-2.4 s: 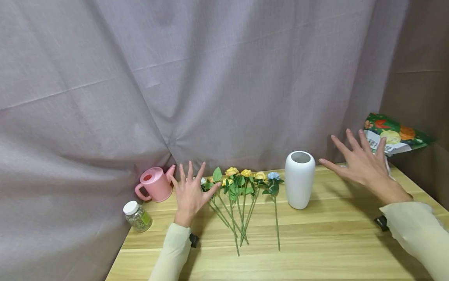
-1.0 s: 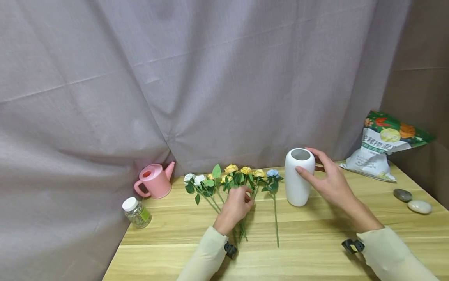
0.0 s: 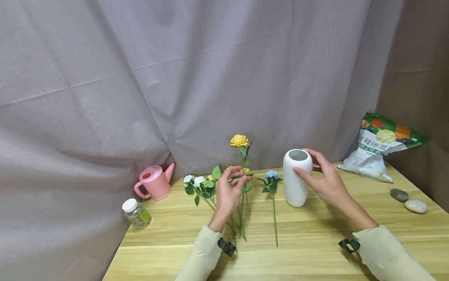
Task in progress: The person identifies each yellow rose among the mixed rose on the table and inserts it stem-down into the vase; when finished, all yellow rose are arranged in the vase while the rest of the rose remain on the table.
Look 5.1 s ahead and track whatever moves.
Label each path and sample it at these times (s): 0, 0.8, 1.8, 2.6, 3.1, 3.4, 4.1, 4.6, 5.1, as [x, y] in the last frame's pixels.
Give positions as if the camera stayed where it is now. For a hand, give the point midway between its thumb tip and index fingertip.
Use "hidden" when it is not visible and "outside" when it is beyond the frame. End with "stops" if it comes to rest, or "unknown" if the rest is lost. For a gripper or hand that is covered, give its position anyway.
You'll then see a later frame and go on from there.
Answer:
yellow rose: [241, 145] [233, 119] [248, 117] [309, 134] [311, 149] stops
left hand: [252, 172] [260, 145] [279, 133] [306, 149] [303, 153] [289, 155] [241, 181] [242, 190] [245, 194]

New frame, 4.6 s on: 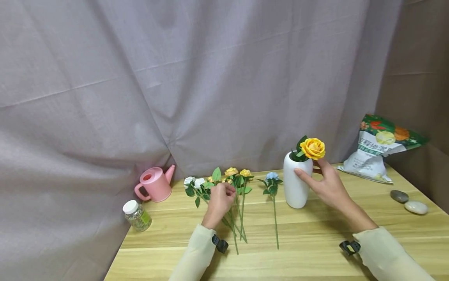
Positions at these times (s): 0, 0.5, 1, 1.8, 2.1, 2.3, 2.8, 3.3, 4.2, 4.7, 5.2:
yellow rose: [232, 175] [232, 175] [233, 176] [237, 169] [231, 155] [229, 149] [220, 143] [222, 126] [236, 113] [273, 117] [279, 122]
left hand: [243, 191] [245, 195] [247, 197] [248, 191] [247, 179] [247, 175] [245, 168] [255, 150] [274, 134] [294, 145] [294, 145]

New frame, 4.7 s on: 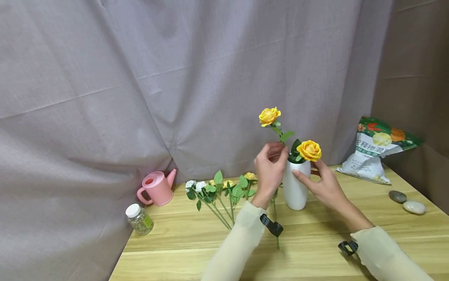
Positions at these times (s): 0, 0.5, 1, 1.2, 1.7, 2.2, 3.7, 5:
yellow rose: [271, 120] [278, 125] [297, 137] stops
yellow rose: [250, 180] [250, 180] [250, 180] [250, 180] [250, 180] [250, 180] [252, 176] [213, 124]
left hand: [292, 146] [292, 147] [297, 150] [293, 152] [256, 164] [254, 181] [255, 197] [248, 141]

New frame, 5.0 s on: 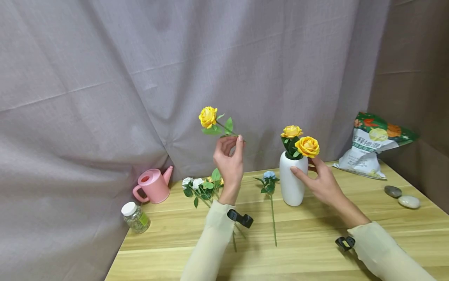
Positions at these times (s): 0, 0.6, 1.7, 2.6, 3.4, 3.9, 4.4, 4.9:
yellow rose: [210, 120] [231, 106] [268, 123] [279, 129] [288, 129] [290, 135] [287, 137] [286, 136]
left hand: [246, 138] [265, 128] [290, 146] [290, 142] [298, 140] [297, 146] [291, 148] [257, 164]

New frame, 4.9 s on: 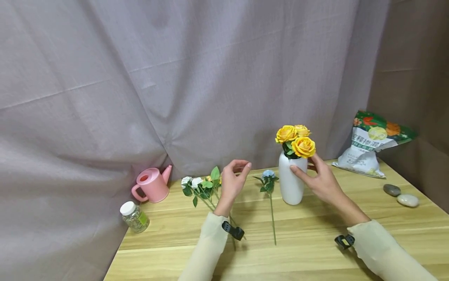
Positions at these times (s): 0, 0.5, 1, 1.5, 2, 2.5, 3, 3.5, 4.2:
yellow rose: [208, 179] [208, 179] [208, 179] [208, 180] [209, 179] [209, 176] [211, 165] [207, 150] [205, 125]
left hand: [256, 163] [221, 178] [223, 191] [227, 194] [227, 192] [228, 186] [229, 179] [233, 164] [237, 132]

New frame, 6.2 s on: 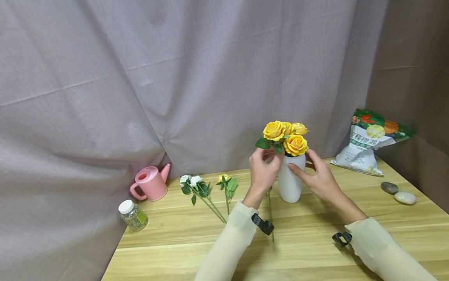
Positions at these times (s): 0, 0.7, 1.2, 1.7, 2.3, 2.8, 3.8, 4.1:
left hand: [288, 147] [287, 150] [291, 150] [289, 147] [289, 150] [260, 165] [235, 194] [237, 199]

